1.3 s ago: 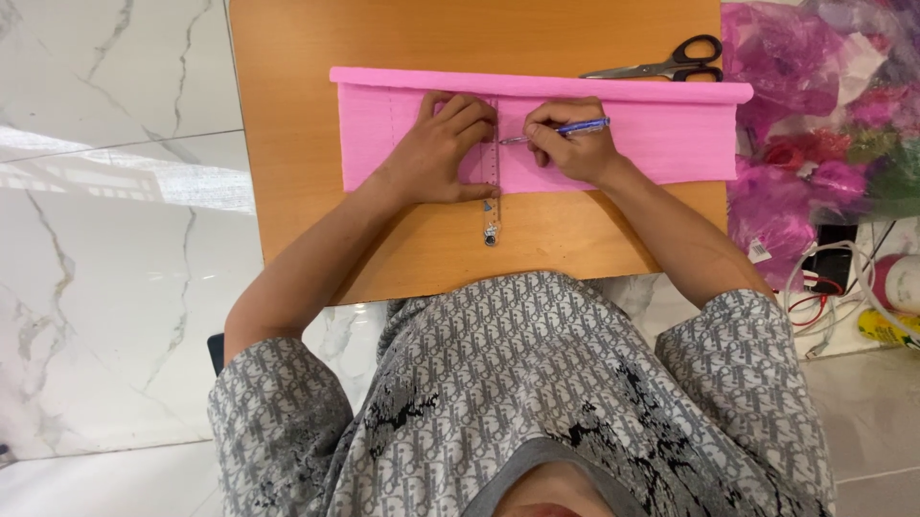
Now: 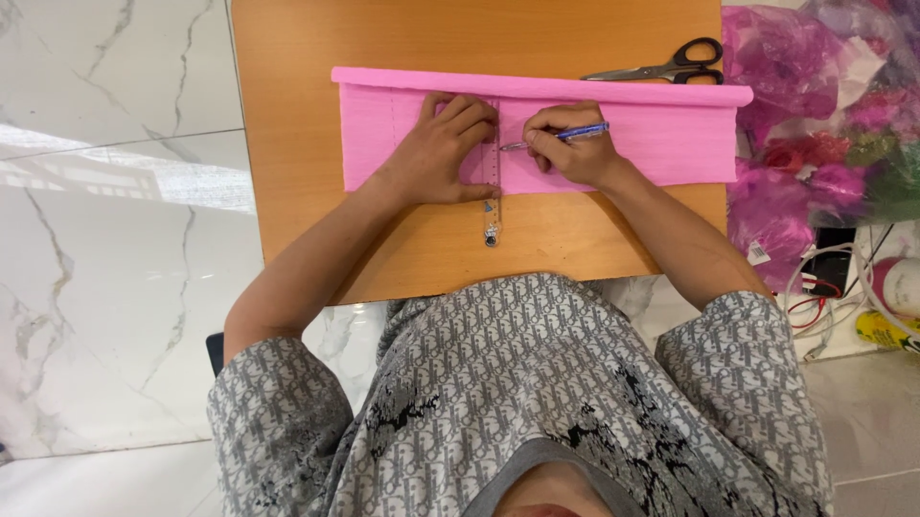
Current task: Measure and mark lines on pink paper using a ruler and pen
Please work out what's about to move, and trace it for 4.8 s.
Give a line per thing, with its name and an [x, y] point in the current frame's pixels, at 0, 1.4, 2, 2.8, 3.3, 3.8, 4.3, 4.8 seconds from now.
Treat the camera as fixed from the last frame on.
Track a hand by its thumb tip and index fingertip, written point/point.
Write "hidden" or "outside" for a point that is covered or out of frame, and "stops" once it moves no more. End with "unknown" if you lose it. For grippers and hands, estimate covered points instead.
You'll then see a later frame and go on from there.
pink crepe paper sheet: [538, 134] [538, 134] [538, 134] [538, 133] [533, 116] stops
right hand: [526, 129]/[525, 144] [524, 133]/[523, 145] [523, 133]/[522, 145] [539, 114]/[534, 122] [524, 144]/[520, 142] [520, 142]/[518, 145] stops

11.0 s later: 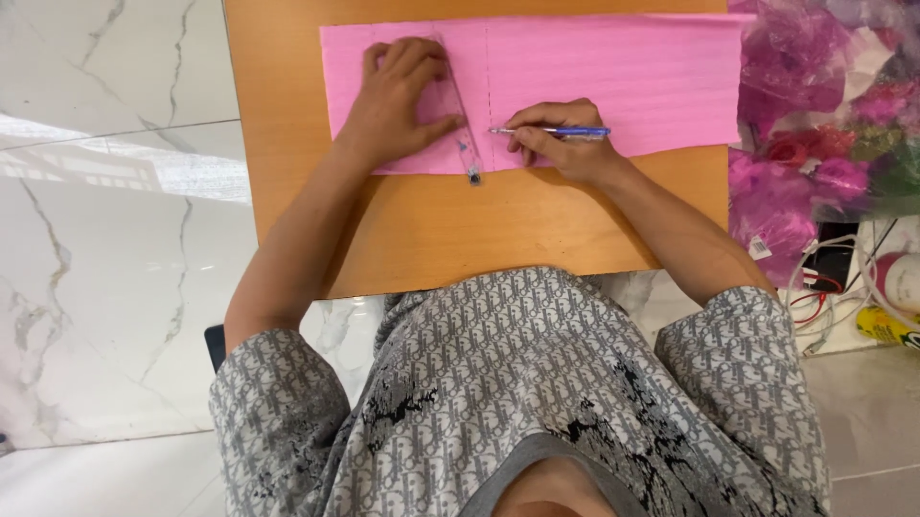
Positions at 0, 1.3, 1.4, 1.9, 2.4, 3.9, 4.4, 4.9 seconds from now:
pink crepe paper sheet: [532, 92] [529, 115] [529, 115] stops
clear plastic ruler: [453, 111] [530, 84] [532, 89] [554, 87] [546, 91] stops
blue ballpoint pen: [551, 131] [558, 121] [558, 113] [571, 107] [551, 112] [547, 101] stops
left hand: [464, 119]/[446, 73] [467, 153]/[460, 50] [463, 146]/[462, 52] [474, 137]/[464, 70] [495, 139]/[466, 71] [502, 137]/[471, 64] stops
right hand: [517, 135]/[508, 130] [547, 109]/[534, 101] [553, 102]/[534, 98] [572, 94]/[552, 86] [560, 103]/[540, 86] [554, 92]/[539, 75] stops

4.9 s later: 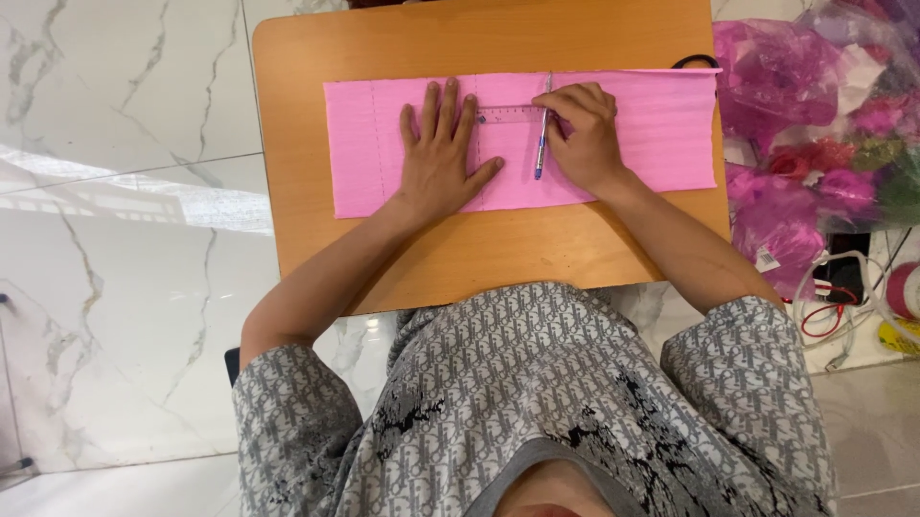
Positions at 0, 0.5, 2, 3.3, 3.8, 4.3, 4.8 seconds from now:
left hand: [502, 160]/[471, 95] [502, 160]/[481, 98] [502, 160]/[482, 100] [500, 159]/[481, 102] [494, 162]/[477, 107] [520, 174]/[519, 131] [534, 182]/[524, 132]

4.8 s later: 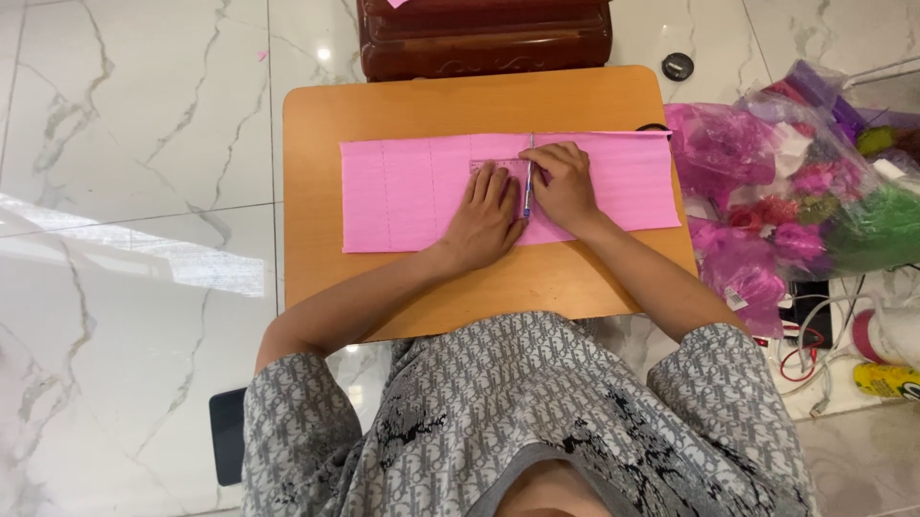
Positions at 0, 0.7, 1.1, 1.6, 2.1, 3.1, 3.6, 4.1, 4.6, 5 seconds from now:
clear plastic ruler: [523, 167] [525, 166] [526, 167] [526, 167] [525, 166] [525, 165] [508, 196] stops
blue ballpoint pen: [529, 178] [556, 165] [560, 151] [556, 152] [557, 152] [555, 155] stops
left hand: [525, 224]/[515, 182] [526, 226]/[517, 182] [526, 226]/[517, 182] [527, 226]/[518, 183] [527, 225]/[518, 182] [526, 225]/[519, 183] [512, 201]/[499, 190] [509, 194]/[509, 181] [508, 202]/[509, 189] [507, 201]/[508, 188]
right hand: [534, 170]/[520, 159] [538, 152]/[535, 145] [538, 157]/[533, 152] stops

